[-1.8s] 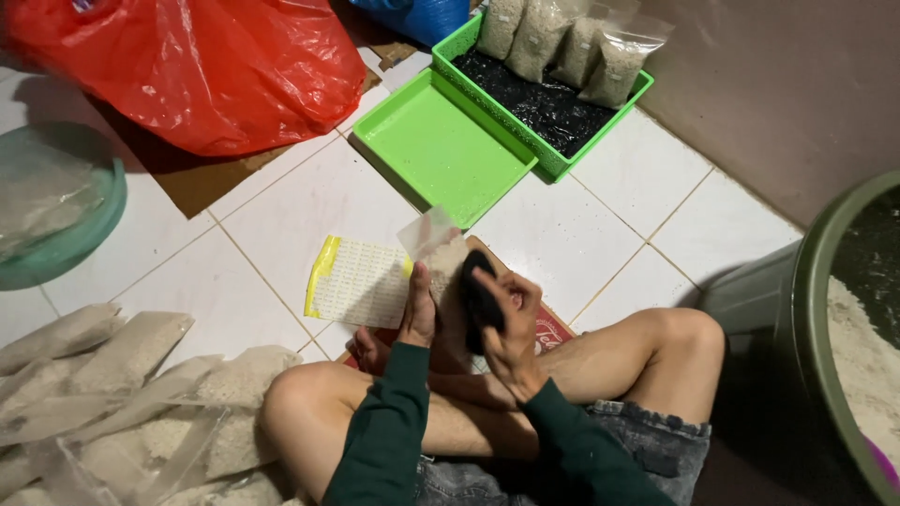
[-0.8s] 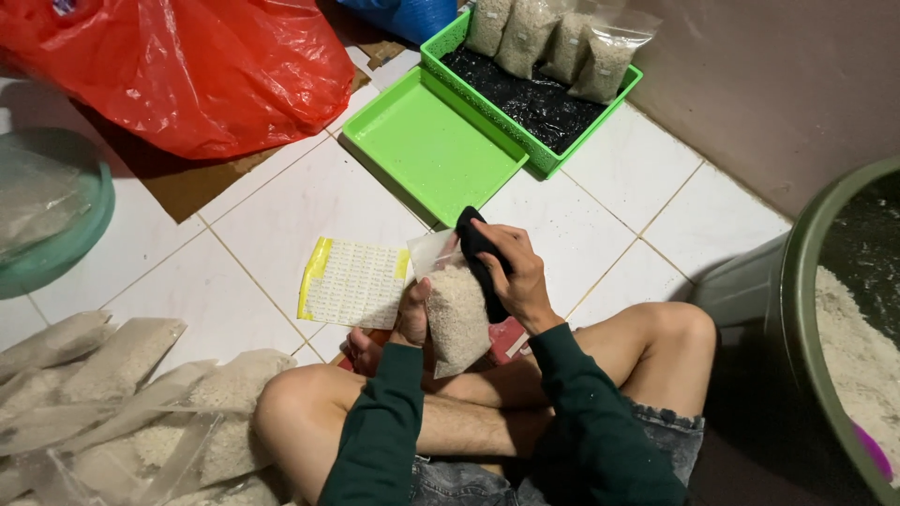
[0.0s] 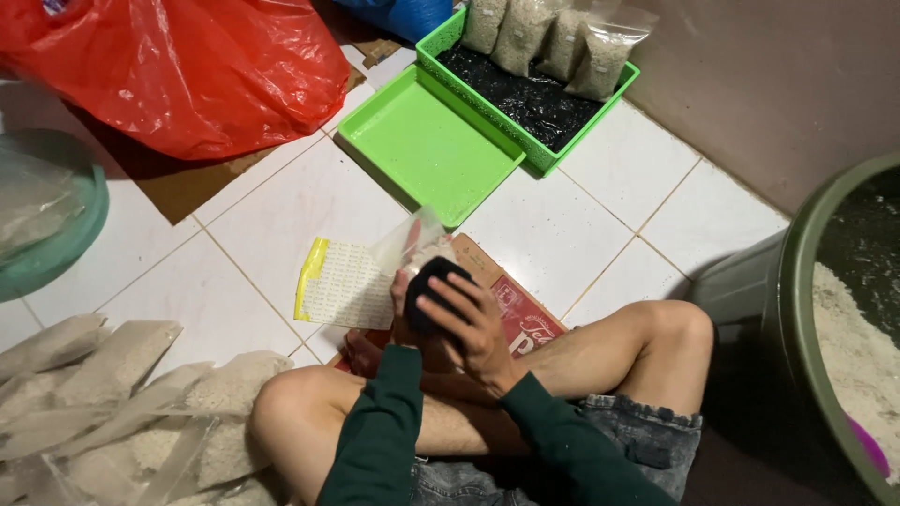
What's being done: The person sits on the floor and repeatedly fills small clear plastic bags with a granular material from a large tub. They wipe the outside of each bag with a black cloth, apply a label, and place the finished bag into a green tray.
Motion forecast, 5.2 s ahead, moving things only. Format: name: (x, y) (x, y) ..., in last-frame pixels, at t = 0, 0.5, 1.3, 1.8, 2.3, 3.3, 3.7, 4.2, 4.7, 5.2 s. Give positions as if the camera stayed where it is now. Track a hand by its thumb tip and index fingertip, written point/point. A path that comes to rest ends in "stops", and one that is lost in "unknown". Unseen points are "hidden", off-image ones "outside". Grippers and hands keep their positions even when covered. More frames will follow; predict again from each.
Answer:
clear plastic bag of grains: (422, 257) (403, 276) (432, 302) (414, 288) (408, 281) (404, 280) (418, 290) (410, 281) (413, 259) (398, 266)
black cloth: (435, 292) (455, 332) (440, 262) (476, 286) (450, 351) (484, 291) (481, 311) (480, 304) (434, 303) (485, 296)
left hand: (394, 274)/(437, 252) (338, 269)/(365, 225) (388, 270)/(411, 255) (348, 272)/(398, 227) (332, 272)/(380, 221) (335, 266)/(381, 217) (349, 272)/(403, 222) (340, 269)/(394, 218) (414, 272)/(383, 238) (369, 252)/(340, 261)
right hand: (433, 323)/(422, 298) (456, 363)/(444, 351) (449, 282)/(437, 255) (486, 294)/(477, 277) (454, 371)/(444, 359) (498, 326)/(487, 302) (492, 314)/(482, 293) (490, 308)/(473, 294) (439, 328)/(427, 305) (489, 321)/(478, 298)

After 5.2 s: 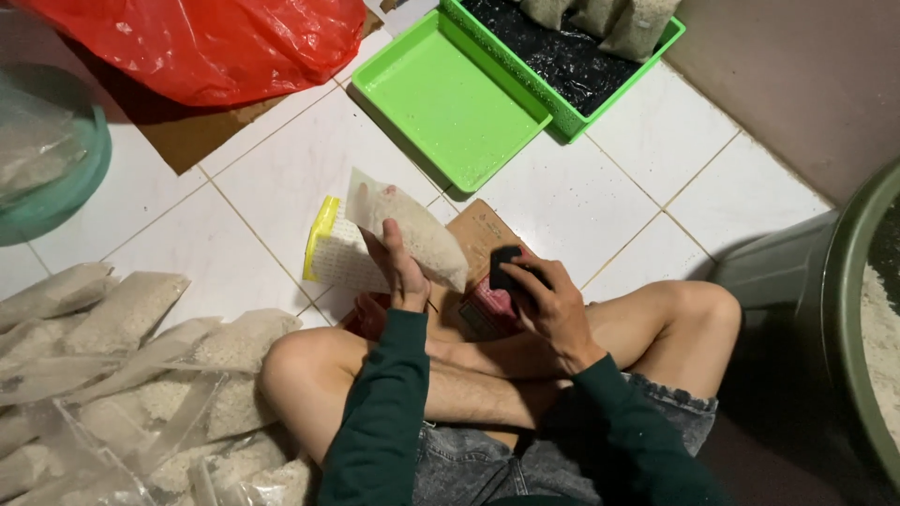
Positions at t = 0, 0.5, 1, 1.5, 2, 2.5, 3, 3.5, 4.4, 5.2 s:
clear plastic bag of grains: (415, 233) (400, 231) (423, 248) (420, 249) (421, 249) (423, 250) (416, 249) (431, 251) (455, 262) (475, 290)
black cloth: (508, 270) (479, 304) (481, 298) (485, 313) (505, 285) (524, 259) (477, 313) (505, 291) (519, 294) (492, 224)
left hand: (386, 217)/(354, 225) (357, 201)/(343, 201) (348, 238)/(380, 192) (342, 241)/(378, 193) (347, 237)/(388, 192) (346, 237)/(389, 192) (342, 239)/(387, 194) (353, 232)/(400, 194) (401, 231)/(453, 197) (465, 265)/(488, 240)
right hand: (510, 296)/(500, 272) (486, 317)/(484, 292) (480, 302)/(488, 282) (475, 336)/(470, 310) (489, 308)/(485, 286) (518, 278)/(517, 248) (476, 341)/(458, 315) (497, 311)/(487, 290) (532, 276)/(534, 256) (511, 234)/(488, 220)

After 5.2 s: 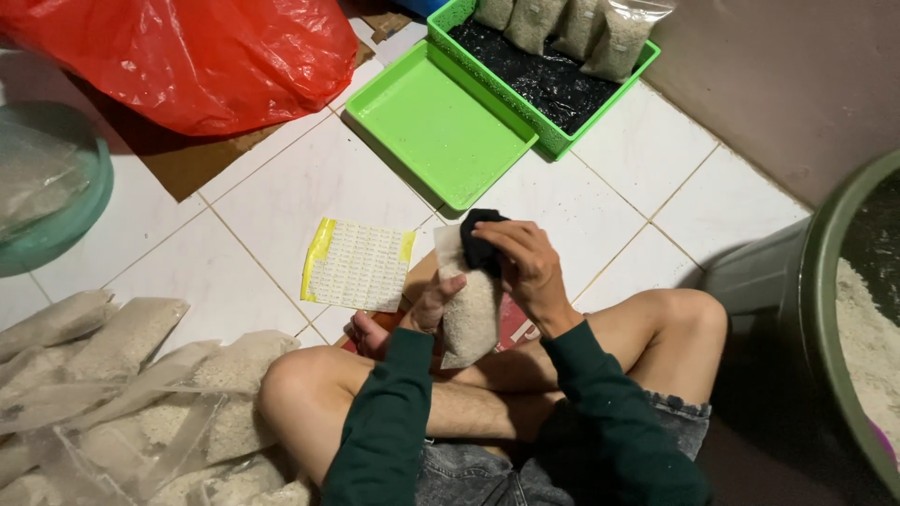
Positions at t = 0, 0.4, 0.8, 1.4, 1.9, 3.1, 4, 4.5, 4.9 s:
clear plastic bag of grains: (468, 302) (464, 294) (458, 276) (512, 271) (545, 258) (506, 282) (555, 259) (542, 251) (526, 274)
black cloth: (481, 238) (543, 246) (502, 303) (488, 348) (491, 290) (458, 262) (473, 305) (457, 262) (472, 265)
left hand: (457, 278)/(479, 254) (438, 276)/(474, 223) (463, 239)/(447, 203) (433, 242)/(438, 242) (475, 275)/(486, 263) (475, 251)/(461, 239) (490, 311)/(491, 291) (463, 252)/(455, 232) (483, 259)/(477, 238)
right hand: (500, 247)/(477, 234) (553, 246)/(548, 229) (509, 276)/(516, 259) (511, 310)/(516, 275) (558, 290)/(544, 265) (498, 301)/(515, 267) (552, 277)/(555, 264) (535, 272)/(538, 242) (531, 297)/(531, 272)

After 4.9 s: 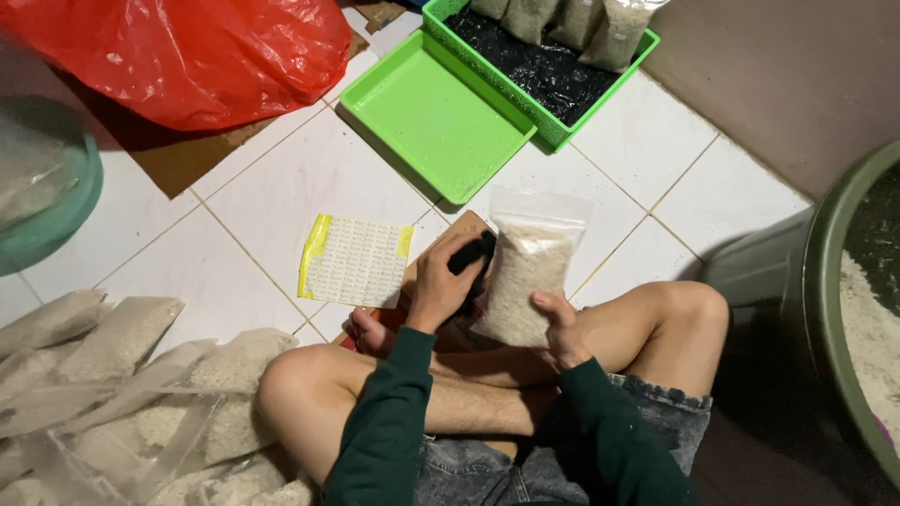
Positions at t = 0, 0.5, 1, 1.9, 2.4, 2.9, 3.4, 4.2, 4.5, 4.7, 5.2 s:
clear plastic bag of grains: (527, 270) (525, 273) (509, 269) (461, 258) (479, 317) (478, 276) (457, 262) (438, 241) (433, 244) (431, 243) (440, 257)
black cloth: (472, 261) (464, 259) (496, 252) (560, 240) (467, 241) (523, 236) (535, 241) (454, 297) (475, 315) (483, 320) (551, 244)
left hand: (484, 255)/(478, 234) (475, 255)/(470, 238) (492, 259)/(470, 231) (483, 240)/(424, 211) (484, 283)/(459, 272) (496, 278)/(469, 228) (473, 237)/(417, 217) (425, 232)/(395, 221) (408, 231)/(379, 259) (401, 226)/(374, 263) (418, 230)/(405, 233)
right hand: (533, 294)/(532, 268) (530, 301)/(532, 263) (506, 301)/(516, 258) (543, 246)/(599, 215) (456, 258)/(445, 233) (529, 234)/(521, 209) (527, 236)/(558, 204) (451, 327)/(449, 288) (458, 345)/(454, 322) (483, 336)/(473, 323) (550, 271)/(545, 237)

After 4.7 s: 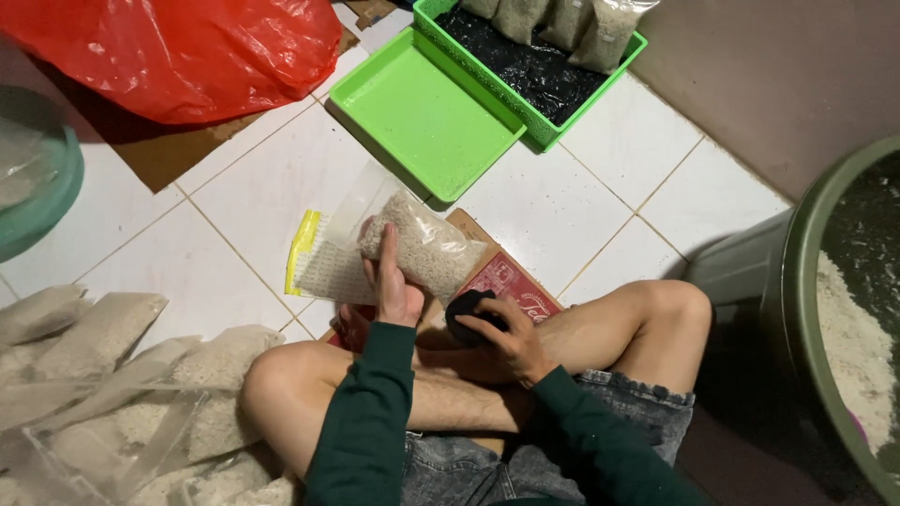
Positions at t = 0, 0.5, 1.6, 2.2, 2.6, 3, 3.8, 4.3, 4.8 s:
clear plastic bag of grains: (419, 239) (427, 252) (450, 235) (453, 212) (453, 203) stops
black cloth: (471, 316) (538, 241) (569, 264) stops
yellow-edged label sheet: (330, 259) (330, 259) (330, 259) (330, 259) (330, 259) (330, 259) (350, 249) (442, 258) (451, 256)
left hand: (389, 222)/(363, 260) (407, 226)/(394, 229) (449, 203)/(424, 209) (445, 208)/(419, 192) (438, 316)/(456, 290) (437, 337)/(466, 302) (396, 280)/(389, 278) (485, 311)/(480, 298) (487, 278)/(479, 267)
right hand: (471, 331)/(461, 319) (537, 267)/(533, 233) (460, 263)/(472, 223) (464, 239)/(477, 213) (506, 284)/(502, 275) (499, 303)/(493, 290) (482, 296)/(473, 284) (478, 261)/(478, 262) (485, 264)/(475, 257)

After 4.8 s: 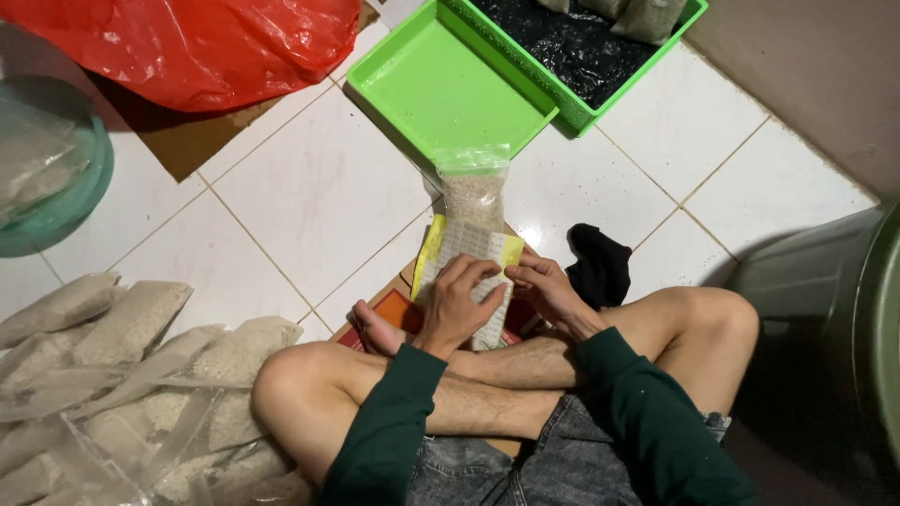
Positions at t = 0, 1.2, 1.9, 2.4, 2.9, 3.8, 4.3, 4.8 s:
yellow-edged label sheet: (463, 267) (458, 256) (457, 253) (457, 253) (464, 257) (337, 238) (343, 284) (343, 284)
small white label: hidden hidden hidden hidden (463, 282) (447, 260) (437, 248) (448, 250)
left hand: (505, 285)/(497, 273) (497, 286)/(490, 284) (493, 288)/(489, 287) (488, 285)/(486, 286) (486, 280)/(484, 282) (347, 244)/(350, 242) (430, 241)/(430, 239) (444, 250)/(448, 259)
right hand: (504, 268)/(494, 258) (504, 279)/(503, 257) (502, 280)/(505, 266) (501, 279)/(504, 267) (505, 270)/(503, 258) (385, 236)/(382, 214) (444, 257)/(446, 252) (456, 257)/(455, 253)

